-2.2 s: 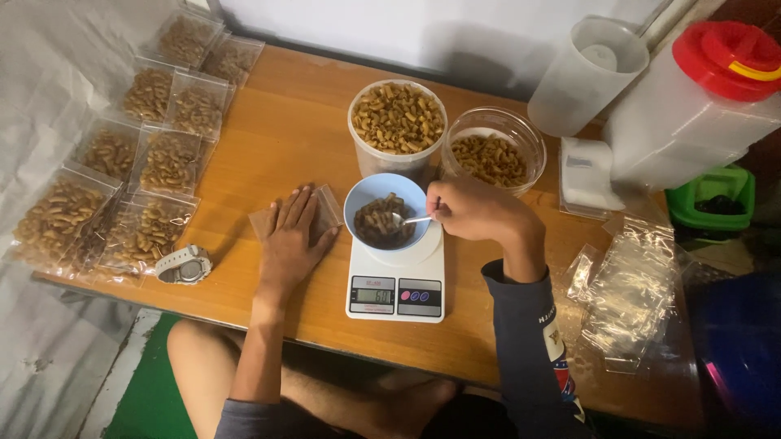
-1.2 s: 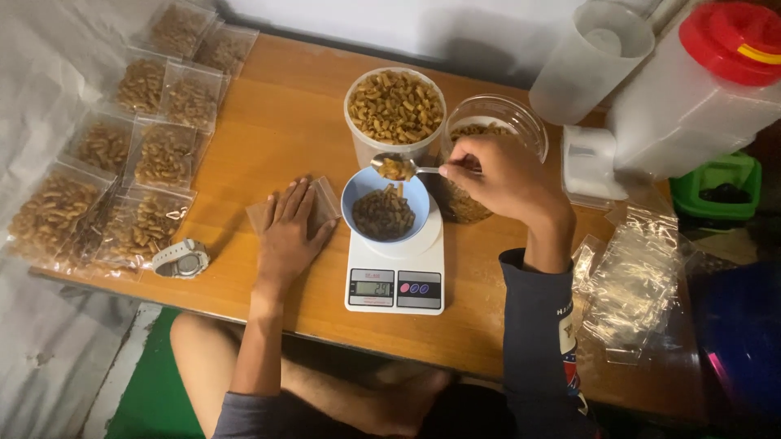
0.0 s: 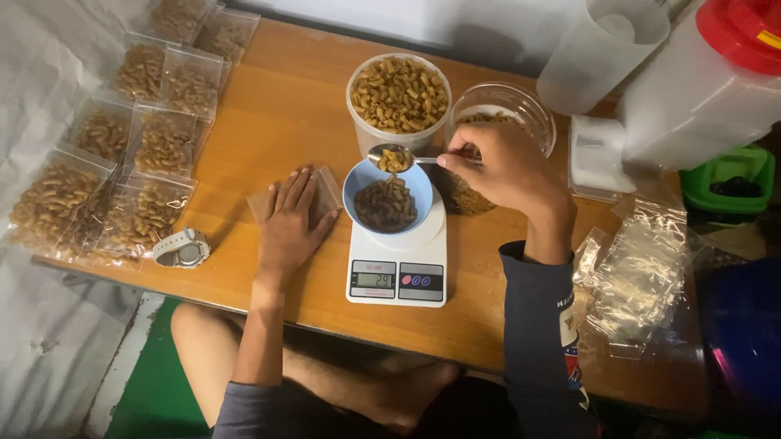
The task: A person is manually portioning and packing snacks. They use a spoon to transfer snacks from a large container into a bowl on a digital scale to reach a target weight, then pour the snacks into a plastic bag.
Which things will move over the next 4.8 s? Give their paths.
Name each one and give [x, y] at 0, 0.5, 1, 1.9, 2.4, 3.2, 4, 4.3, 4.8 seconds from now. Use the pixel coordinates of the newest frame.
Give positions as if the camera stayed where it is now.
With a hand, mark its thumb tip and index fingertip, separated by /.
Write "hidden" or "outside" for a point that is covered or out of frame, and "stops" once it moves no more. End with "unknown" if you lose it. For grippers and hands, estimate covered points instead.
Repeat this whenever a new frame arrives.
metal spoon: [421, 160] [420, 160] [420, 162] [420, 159] [432, 147] [469, 140] [408, 205] [399, 198] [424, 174]
right hand: [442, 161]/[448, 159] [443, 160]/[447, 163] [443, 166]/[448, 165] [443, 160]/[446, 160] [457, 153]/[462, 156] [489, 149]/[496, 152] [421, 198]/[423, 203] [404, 195]/[415, 198] [443, 181]/[445, 174]

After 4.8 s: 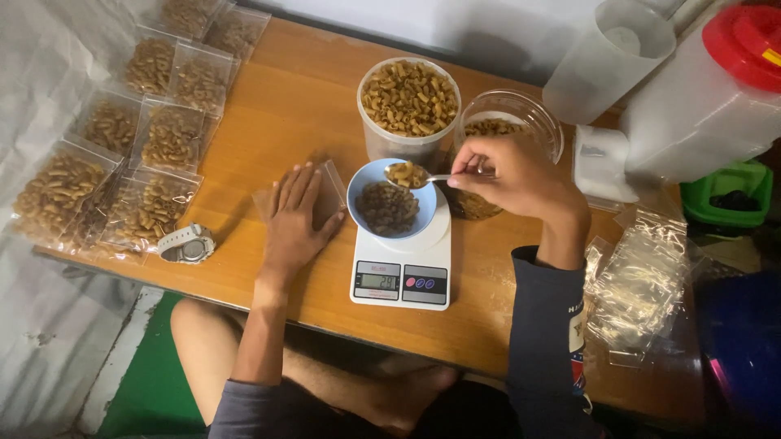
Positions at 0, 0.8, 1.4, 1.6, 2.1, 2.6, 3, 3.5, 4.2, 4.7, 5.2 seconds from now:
metal spoon: [434, 178] [449, 173] [446, 175] [445, 175] [447, 168] [445, 168] [450, 164] [554, 92] [529, 122] stops
light blue bowl: [392, 200] [413, 203] stops
left hand: [344, 217]/[321, 173] [346, 228]/[364, 227] [334, 212]/[338, 207] stops
right hand: [453, 185]/[455, 179] [462, 180]/[463, 171] [460, 179]/[458, 170] [459, 180]/[459, 173] [461, 173]/[464, 166] [461, 178]/[463, 165] [469, 172]/[466, 160] [583, 104]/[606, 92] [543, 107]/[535, 119] [558, 100]/[531, 114] [546, 103]/[527, 118]

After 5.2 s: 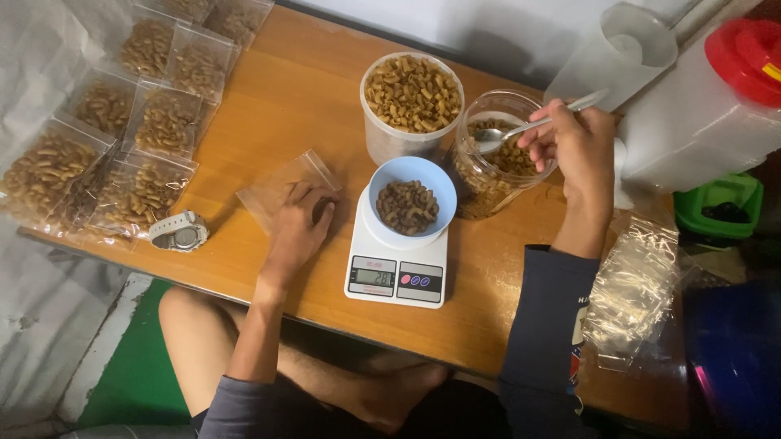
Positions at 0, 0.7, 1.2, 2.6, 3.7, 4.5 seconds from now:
metal spoon: [537, 123] [519, 123] [540, 126] [544, 114] [543, 111] [496, 193]
left hand: [334, 205]/[338, 199] [333, 204]/[337, 199] [333, 204]/[337, 200] [327, 202]/[336, 197] [329, 205]/[335, 197] [349, 219]/[318, 169]
right hand: [553, 103]/[533, 118] [536, 99]/[515, 118] [559, 108]/[539, 123] [569, 92]/[544, 113] [569, 89]/[542, 112] [526, 203]/[505, 198]

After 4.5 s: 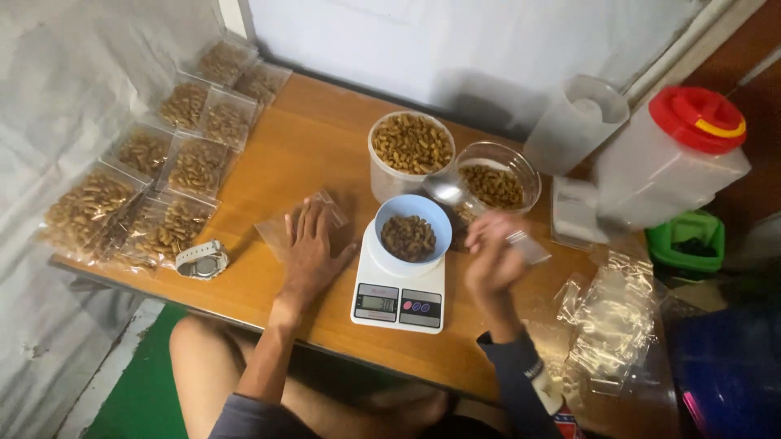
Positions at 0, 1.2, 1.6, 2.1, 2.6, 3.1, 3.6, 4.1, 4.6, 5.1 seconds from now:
metal spoon: [483, 219] [458, 237] [454, 231] [460, 226] [452, 236] [453, 233] [449, 232] [455, 231] [461, 231] [463, 228]
clear zip bag: [300, 224] [341, 271] [362, 295] [363, 312] [362, 310] [359, 310] [358, 310] [370, 285] [362, 258] [399, 278]
left hand: [355, 249]/[329, 206] [319, 247]/[355, 233] [324, 249]/[399, 270] [331, 264]/[403, 286] [328, 267]/[398, 279] [328, 272]/[400, 279] [326, 271]/[401, 275] [396, 259]/[391, 255] [417, 238]/[418, 243] [399, 217]/[408, 215]
right hand: [508, 226]/[491, 224] [470, 225]/[453, 238] [477, 221]/[458, 228] [483, 223]/[463, 228] [468, 223]/[448, 237] [474, 219]/[454, 231] [473, 217]/[453, 227] [479, 218]/[459, 226] [481, 218]/[461, 226] [487, 216]/[467, 224]

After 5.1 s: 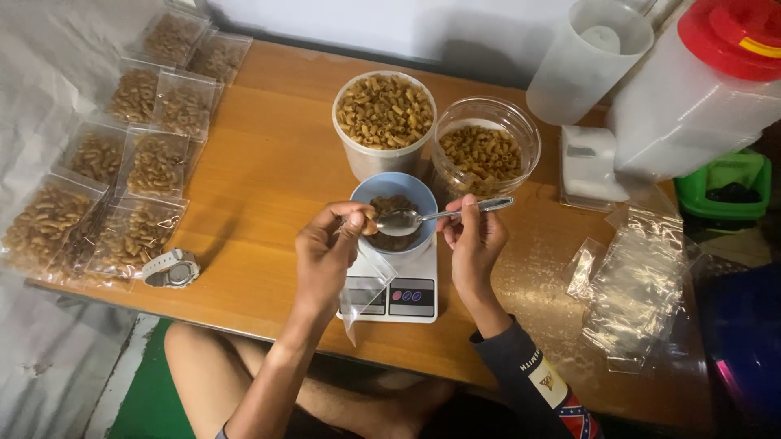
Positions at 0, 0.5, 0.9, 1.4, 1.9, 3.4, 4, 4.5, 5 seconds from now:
clear zip bag: [364, 287] [367, 268] [375, 243] [376, 240] [365, 239] [306, 302] [298, 323] [314, 318] [324, 313]
left hand: [359, 213]/[370, 209] [365, 192]/[373, 187] [383, 176]/[387, 170] [381, 176]/[383, 171] [379, 187]/[380, 176] [275, 256]/[327, 218] [277, 291]/[321, 270] [299, 274]/[350, 262] [306, 262]/[346, 254]
right hand: [469, 197]/[446, 208] [459, 198]/[438, 212] [456, 197]/[437, 212] [459, 198]/[440, 212] [464, 200]/[445, 209] [452, 213]/[436, 215] [454, 210]/[435, 222] [451, 205]/[433, 220] [457, 206]/[440, 216]

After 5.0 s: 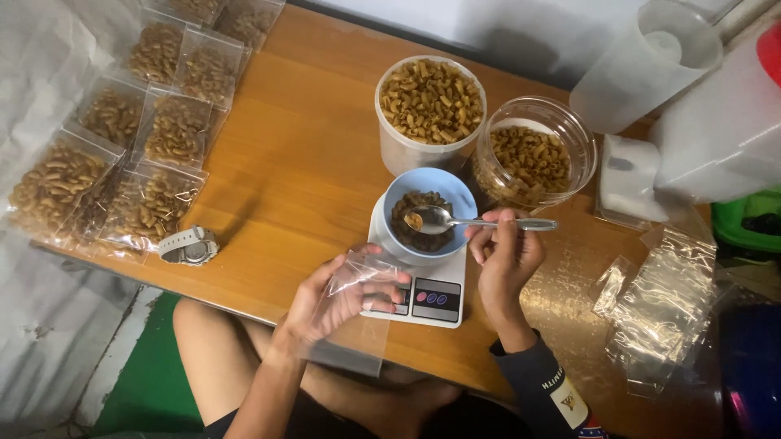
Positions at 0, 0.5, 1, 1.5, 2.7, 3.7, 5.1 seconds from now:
metal spoon: [476, 222] [436, 266] [413, 274] [406, 275] [409, 281] [412, 295] [478, 207]
clear zip bag: [355, 311] [348, 318] [346, 317] [341, 312] [331, 322] [341, 318] [355, 304]
left hand: [341, 255]/[381, 251] [337, 258]/[382, 253] [336, 261]/[386, 257] [335, 259]/[389, 258] [337, 268]/[392, 274] [323, 290]/[395, 277] [345, 264]/[370, 223]
right hand: [507, 213]/[487, 221] [457, 257]/[442, 264] [426, 263]/[413, 270] [415, 263]/[403, 273] [440, 267]/[421, 274] [394, 297]/[382, 300] [492, 211]/[484, 206]

